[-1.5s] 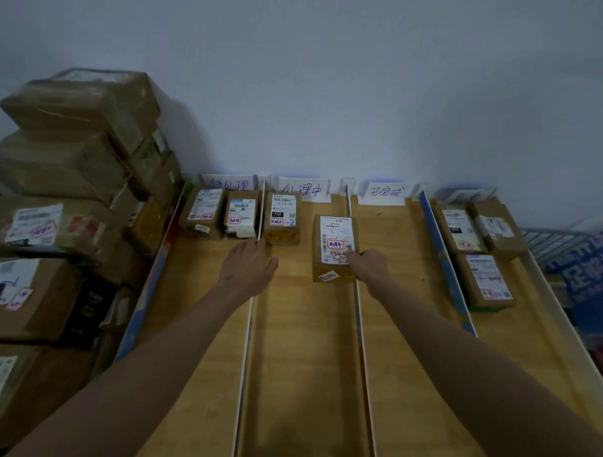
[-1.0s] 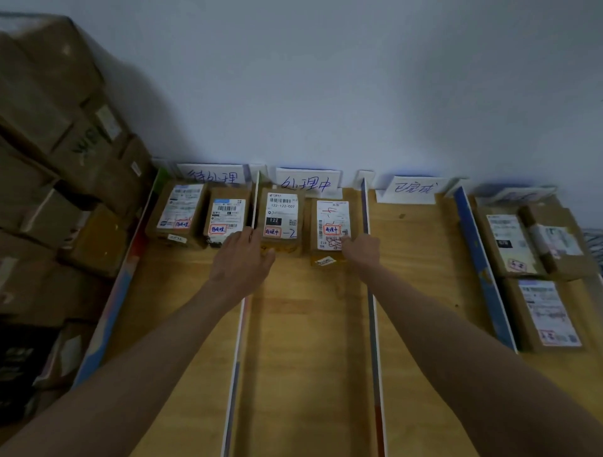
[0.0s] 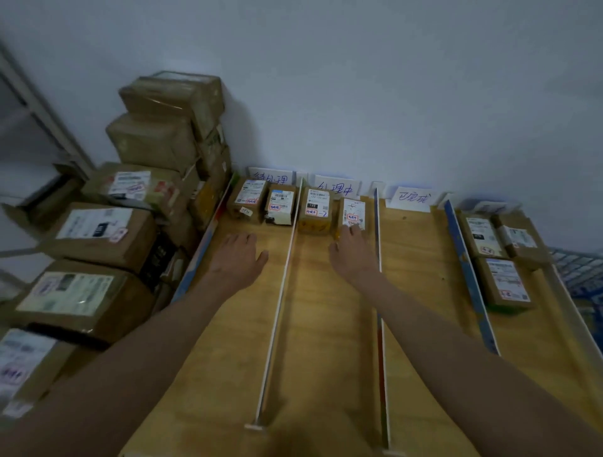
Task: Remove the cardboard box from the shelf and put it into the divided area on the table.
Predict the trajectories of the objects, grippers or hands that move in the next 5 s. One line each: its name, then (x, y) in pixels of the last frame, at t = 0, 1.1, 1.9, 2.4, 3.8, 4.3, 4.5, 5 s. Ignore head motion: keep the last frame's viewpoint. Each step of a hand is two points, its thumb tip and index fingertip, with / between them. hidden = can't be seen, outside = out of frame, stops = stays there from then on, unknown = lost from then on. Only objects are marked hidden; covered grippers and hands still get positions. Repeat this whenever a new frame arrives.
brown box with white label marked 7: (99, 236) (99, 236) (97, 224) (85, 218) (455, 387) (563, 389) (594, 375) outside
left hand: (267, 249)/(253, 237) (43, 229)/(40, 223) (60, 220)/(50, 205) (44, 189)/(54, 163) (393, 362)/(378, 330) (494, 353)/(472, 325) (517, 336)/(494, 318) (532, 314)/(507, 302)
right hand: (335, 242)/(340, 233) (144, 231)/(167, 226) (121, 221)/(132, 225) (89, 208)/(133, 219) (501, 419)/(505, 425) outside outside outside

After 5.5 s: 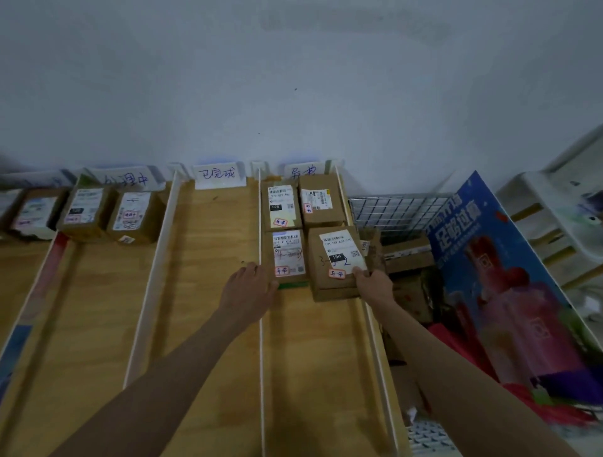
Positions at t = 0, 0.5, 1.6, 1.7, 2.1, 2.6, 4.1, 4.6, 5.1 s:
left hand: (274, 276)/(264, 271) (286, 269)/(276, 263) (213, 270)/(196, 255) (170, 281)/(156, 267) outside outside outside outside outside
right hand: (356, 268)/(359, 280) (350, 257)/(355, 268) (281, 245)/(288, 231) (248, 255)/(257, 237) (33, 355)/(61, 315) outside outside outside outside

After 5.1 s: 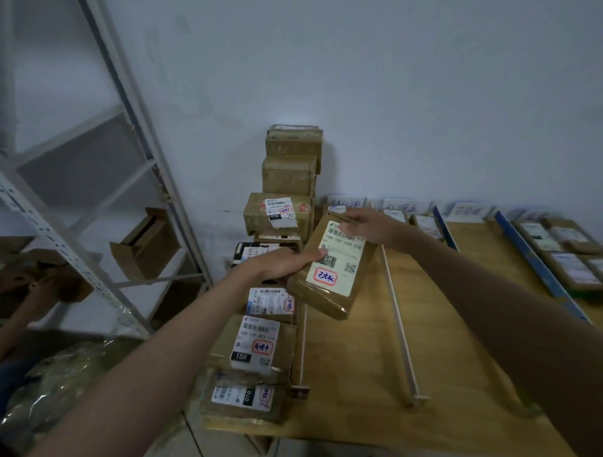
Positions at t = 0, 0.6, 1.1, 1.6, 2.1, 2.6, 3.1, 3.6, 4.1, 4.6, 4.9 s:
brown box with pale yellow label: (334, 263) (381, 260) (478, 284) (525, 264) (495, 239) (465, 233) stops
narrow brown box with 15H label: (253, 345) (253, 345) (253, 345) (253, 345) (253, 345) (253, 345) (253, 345) (253, 345) (253, 345) (250, 342) (246, 334)
left hand: (326, 249)/(318, 272) (376, 246)/(375, 275) (433, 270)/(409, 264) (480, 258)/(460, 249) (471, 234)/(454, 227) (449, 235)/(435, 227) (441, 236)/(425, 228) (391, 277)/(369, 264) (294, 339)/(265, 324) (235, 350)/(220, 358) (241, 338)/(232, 339)
right hand: (342, 225)/(338, 227) (402, 262)/(400, 273) (508, 285)/(495, 299) (551, 265)/(540, 276) (516, 237)/(512, 246) (485, 232)/(480, 242) (488, 226)/(487, 221) (442, 252)/(437, 237) (362, 299)/(358, 283) (274, 325)/(272, 312) (265, 323)/(260, 313)

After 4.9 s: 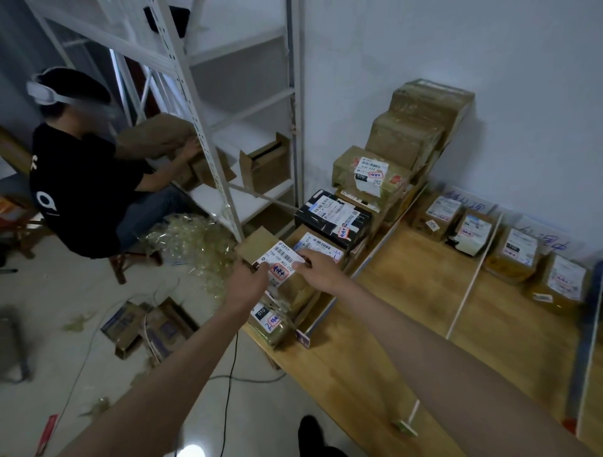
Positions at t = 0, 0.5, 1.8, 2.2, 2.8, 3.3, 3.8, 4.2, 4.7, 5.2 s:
narrow brown box with 15H label: (275, 263) (323, 223) (544, 364) (536, 329) (504, 288) (497, 281) stops
left hand: (266, 261)/(261, 259) (310, 211)/(307, 226) (469, 299)/(459, 278) (474, 282)/(466, 261) (465, 272)/(457, 255) (467, 266)/(458, 248) (464, 243)/(452, 223) (398, 195)/(392, 178) (352, 143)/(346, 135) (389, 118)/(380, 121)
right hand: (292, 262)/(296, 253) (336, 225)/(333, 227) (559, 378)/(552, 378) (545, 341)/(540, 340) (508, 302)/(507, 302) (534, 292)/(543, 291) (532, 267)/(544, 256) (476, 226)/(493, 221) (417, 165)/(430, 169) (428, 134)/(429, 145)

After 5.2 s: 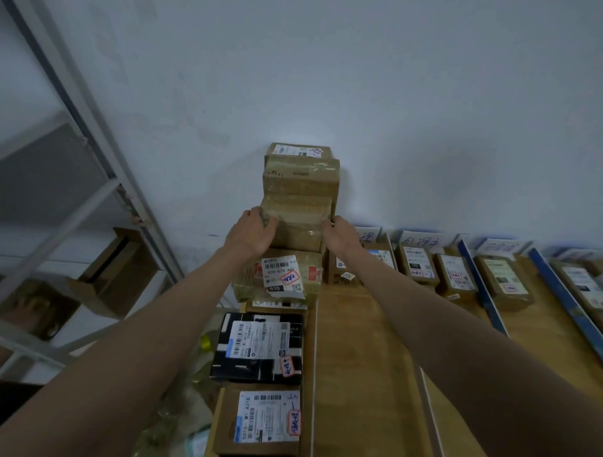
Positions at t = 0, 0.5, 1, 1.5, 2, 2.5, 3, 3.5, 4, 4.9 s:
taped brown box with 032 label: (296, 222) (297, 216) (302, 204) (284, 271) (270, 295) (270, 276) (357, 293) (474, 369) outside outside
left hand: (278, 213)/(263, 212) (278, 206)/(266, 204) (274, 195)/(261, 199) (248, 278)/(240, 279) (226, 304)/(210, 295) (245, 286)/(254, 309) (316, 290)/(307, 292) (416, 355)/(387, 321) (596, 422)/(540, 378) outside/(577, 322)
right hand: (326, 217)/(327, 223) (328, 211)/(326, 212) (341, 209)/(347, 202) (332, 275)/(327, 270) (297, 282)/(298, 259) (294, 274)/(313, 267) (391, 299)/(376, 307) (524, 379)/(501, 386) outside outside

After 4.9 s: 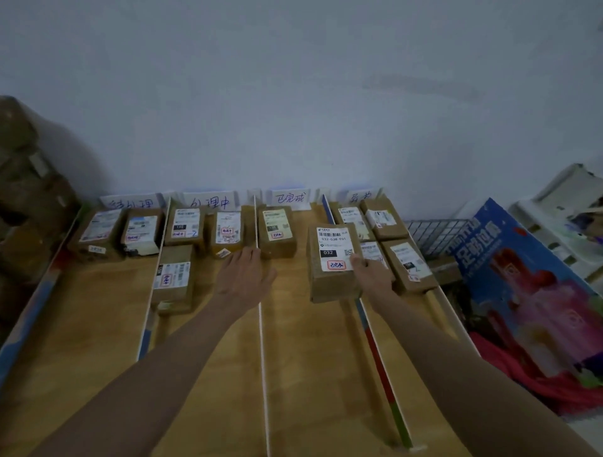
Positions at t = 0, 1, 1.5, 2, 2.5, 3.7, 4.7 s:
taped brown box with 032 label: (334, 261) (314, 226) stops
left hand: (273, 265)/(259, 254) (277, 248)/(264, 239) (244, 269)/(227, 256) (56, 380)/(33, 351) outside outside outside
right hand: (355, 252)/(356, 268) (328, 221)/(333, 228) (310, 247)/(317, 243) (173, 326)/(190, 303) outside outside outside

